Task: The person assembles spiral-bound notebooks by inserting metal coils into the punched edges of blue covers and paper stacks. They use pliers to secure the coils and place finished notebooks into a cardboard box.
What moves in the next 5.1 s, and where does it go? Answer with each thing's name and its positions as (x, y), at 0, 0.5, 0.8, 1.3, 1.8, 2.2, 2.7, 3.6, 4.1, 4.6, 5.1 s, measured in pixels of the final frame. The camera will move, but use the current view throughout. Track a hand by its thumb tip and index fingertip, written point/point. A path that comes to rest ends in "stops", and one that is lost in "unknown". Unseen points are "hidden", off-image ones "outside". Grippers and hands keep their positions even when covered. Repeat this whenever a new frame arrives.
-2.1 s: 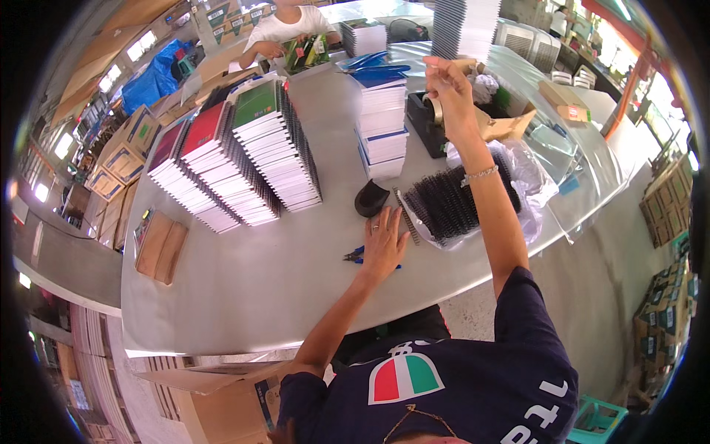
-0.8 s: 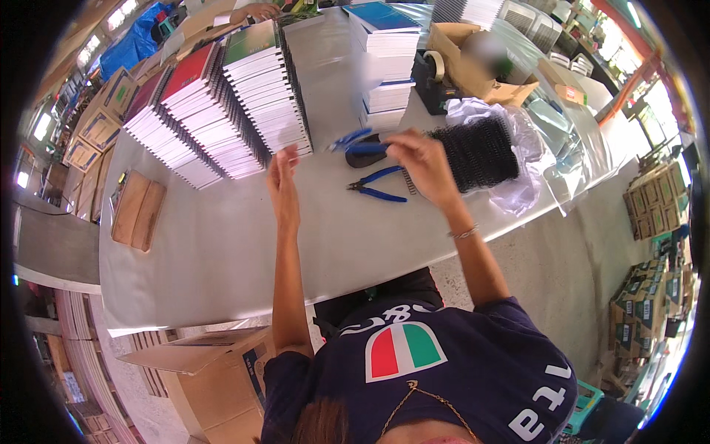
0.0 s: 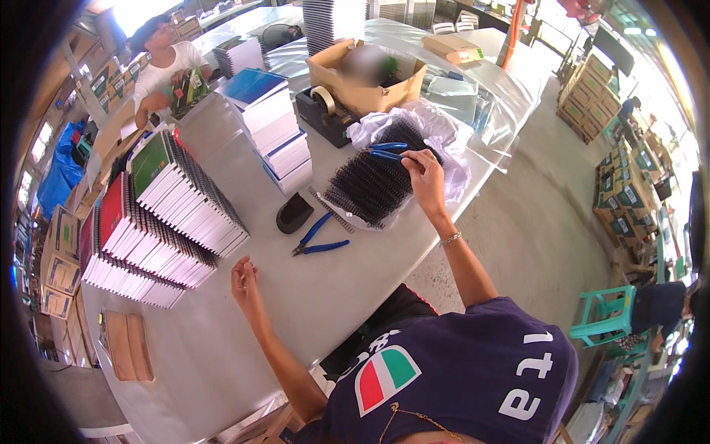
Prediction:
blue-handled pliers: (387, 150) (339, 148) (345, 154) stops
small blue notebook: (254, 85) (254, 85) (254, 85) (241, 89) (251, 59) (293, 286) (306, 289) stops
left hand: (246, 264)/(247, 258) (242, 264)/(244, 259) (242, 267)/(242, 262) (246, 265)/(244, 260) (230, 260)/(228, 252) (285, 292)/(267, 278) (302, 296)/(298, 284) (331, 276)/(305, 286) (331, 277)/(309, 286) (328, 279)/(309, 286) (327, 280)/(314, 279)
right hand: (401, 161)/(400, 156) (340, 132)/(343, 125) (292, 42)/(292, 50) (249, 86)/(263, 81) (264, 65)/(265, 57) (312, 272)/(301, 265) (319, 290)/(310, 272) (399, 190)/(397, 179) (395, 195)/(399, 180) (387, 182)/(390, 168) (392, 177)/(395, 168)

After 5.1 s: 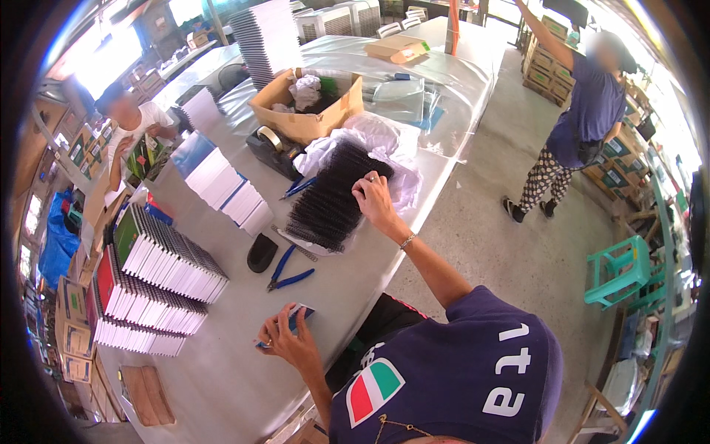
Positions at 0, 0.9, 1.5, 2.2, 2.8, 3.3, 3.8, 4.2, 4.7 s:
black spiral coil: hidden (349, 206) (333, 273) (334, 286) (337, 286) (332, 278) (318, 288) (322, 281) (322, 297)
left hand: (303, 309)/(292, 310) (304, 309)/(294, 309) (303, 312)/(295, 311) (309, 318)/(303, 312) (303, 313)/(295, 301) (303, 310)/(294, 299) (298, 315)/(283, 296) (297, 315)/(269, 307) (285, 329)/(259, 330)
right hand: (352, 196)/(353, 187) (345, 180)/(338, 179) (312, 301)/(312, 301) (315, 307)/(315, 301) (306, 306)/(310, 302) (304, 306)/(300, 299) (301, 307)/(298, 300) (299, 313)/(299, 309) (275, 251)/(266, 243)

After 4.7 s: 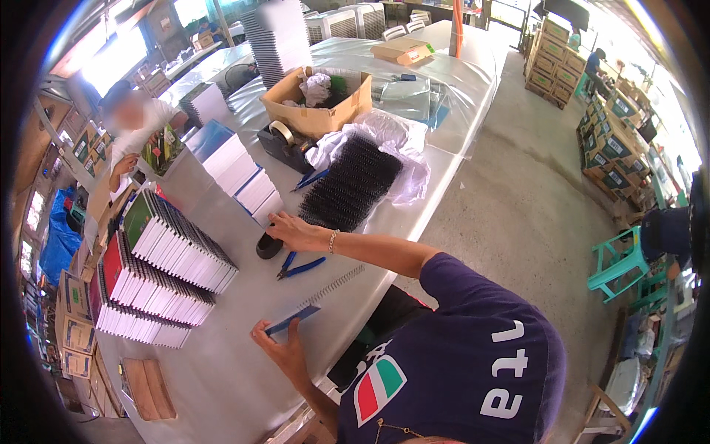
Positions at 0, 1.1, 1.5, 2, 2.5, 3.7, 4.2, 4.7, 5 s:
black rounded rubber pad: (268, 244) (314, 281) (312, 291) (322, 308) (316, 310) (329, 317) (297, 302) (311, 307) (297, 312)
small blue notebook: (292, 320) (285, 337) (290, 339) (294, 337) (294, 336) (295, 331) (315, 317) (326, 320) (322, 320)
black spiral coil: (331, 287) (334, 312) (342, 315) (333, 326) (338, 321) (321, 327) (312, 305) (336, 312) (332, 315)
left hand: (293, 320)/(267, 322) (295, 336)/(258, 335) (303, 336)/(266, 333) (312, 335)/(276, 335) (310, 335)/(275, 330) (303, 333)/(283, 319) (304, 324)/(288, 312) (298, 321)/(285, 312) (295, 323)/(275, 312)
right hand: (283, 245)/(274, 237) (325, 306)/(310, 282) (327, 310)/(307, 288) (338, 317)/(322, 317) (328, 324)/(315, 311) (350, 322)/(330, 316) (320, 313)/(312, 304) (321, 307)/(317, 300) (310, 318)/(310, 306)

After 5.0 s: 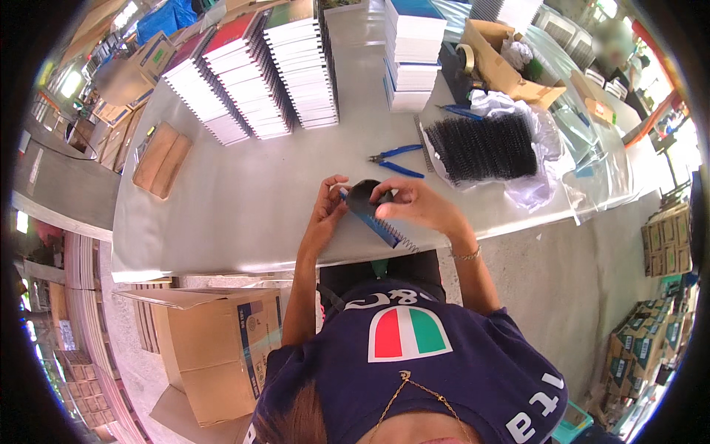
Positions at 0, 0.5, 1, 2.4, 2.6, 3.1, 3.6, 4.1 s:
blue-handled cutting pliers: (394, 160) (391, 160) (436, 130) (399, 203) (431, 193) (437, 199) stops
black rounded rubber pad: (366, 196) (353, 147) stops
small blue notebook: (373, 222) (376, 207) (369, 206) (346, 173) (254, 180) (242, 202) (236, 203) (247, 204)
small blue notebook: (416, 8) (416, 8) (416, 8) (416, 8) (416, 8) (416, 8) (417, 6) (377, 126)
black spiral coil: (385, 226) (384, 200) (382, 194) (345, 151) (235, 166) (232, 191) (221, 193) hidden
short black spiral coil: (425, 145) (422, 149) (418, 153) hidden (376, 158) stops
left hand: (350, 203)/(343, 180) (351, 205)/(341, 185) (342, 199)/(341, 190) (318, 181)/(314, 173) (233, 191)/(232, 191) (251, 215)/(226, 206) (245, 205)/(223, 194) (320, 162)/(315, 129)
right hand: (372, 211)/(377, 202) (386, 174)/(395, 142) (425, 148)/(427, 129) (395, 210)/(398, 197) (429, 199)/(434, 183) (479, 68)/(477, 62) (419, 9)/(424, 23) (396, 142)/(383, 110)

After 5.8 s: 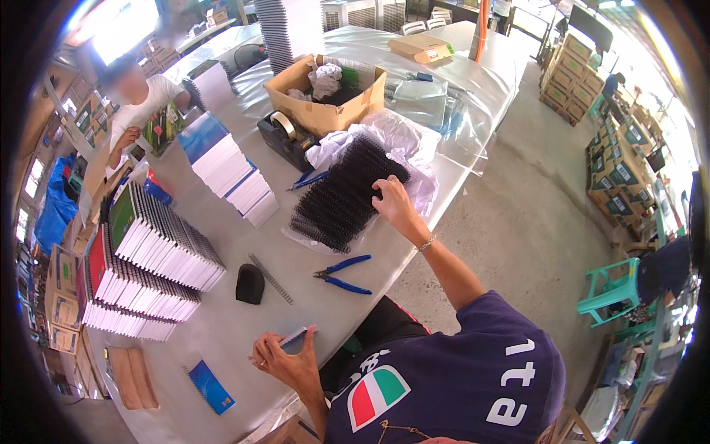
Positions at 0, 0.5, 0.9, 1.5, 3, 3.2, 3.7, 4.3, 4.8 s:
black rounded rubber pad: (250, 284) (250, 284) (250, 284) (250, 284) (250, 284) (250, 284) (248, 280) (275, 320) (297, 326)
small blue notebook: (291, 341) (292, 339) (294, 340) (291, 340) (277, 349) (284, 338) (273, 345) (277, 350) (278, 350)
black spiral coil: hidden hidden (366, 165) (331, 298) (309, 323) (321, 316) (317, 317) (327, 329) (326, 334)
left hand: (312, 327)/(280, 341) (307, 329)/(288, 338) (309, 329)/(291, 337) (304, 335)/(293, 335) (285, 339)/(255, 332) (296, 339)/(266, 339) (270, 350)/(250, 350) (284, 349)/(254, 348) (290, 347)/(256, 343)
right hand: (374, 200)/(374, 186) (381, 192)/(382, 187) (383, 170)/(378, 170) (308, 324)/(301, 319) (303, 329)/(295, 321) (307, 333)/(303, 325) (262, 302)/(251, 275) (293, 326)/(273, 322) (312, 336)/(304, 320)

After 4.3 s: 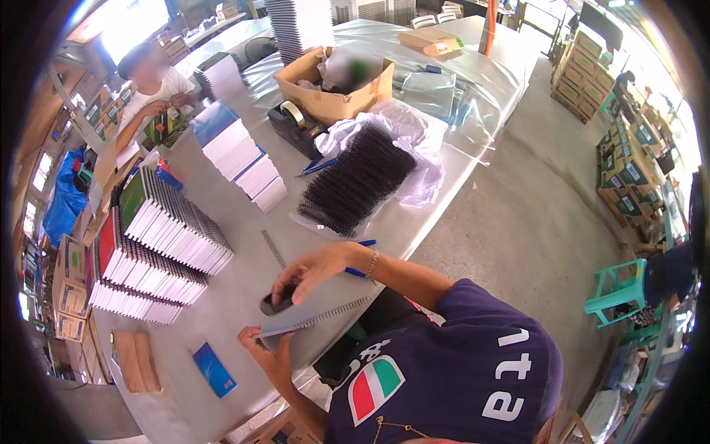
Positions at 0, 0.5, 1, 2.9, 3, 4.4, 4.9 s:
blue-handled cutting pliers: (361, 255) (361, 255) (361, 255) (361, 255) (361, 255) (343, 253) (292, 351)
black rounded rubber pad: (278, 300) (301, 308) (298, 318) (276, 314) (284, 328) (273, 292) (273, 292)
small blue notebook: (280, 332) (282, 333) (282, 331) (282, 320) (274, 323) (292, 312) (289, 313)
black spiral coil: (331, 313) (330, 319) (332, 318) (314, 307) (321, 321) (289, 301) (286, 304)
left hand: (287, 332)/(257, 330) (293, 331)/(260, 326) (303, 329)/(267, 323) (285, 325)/(259, 314) (280, 324)/(259, 312) (276, 321)/(268, 313) (279, 329)/(273, 318)
right hand: (296, 307)/(277, 304) (315, 319)/(308, 303) (338, 327)/(328, 316) (307, 321)/(309, 311) (309, 326)/(308, 315) (347, 262)/(341, 243) (305, 350)/(286, 335)

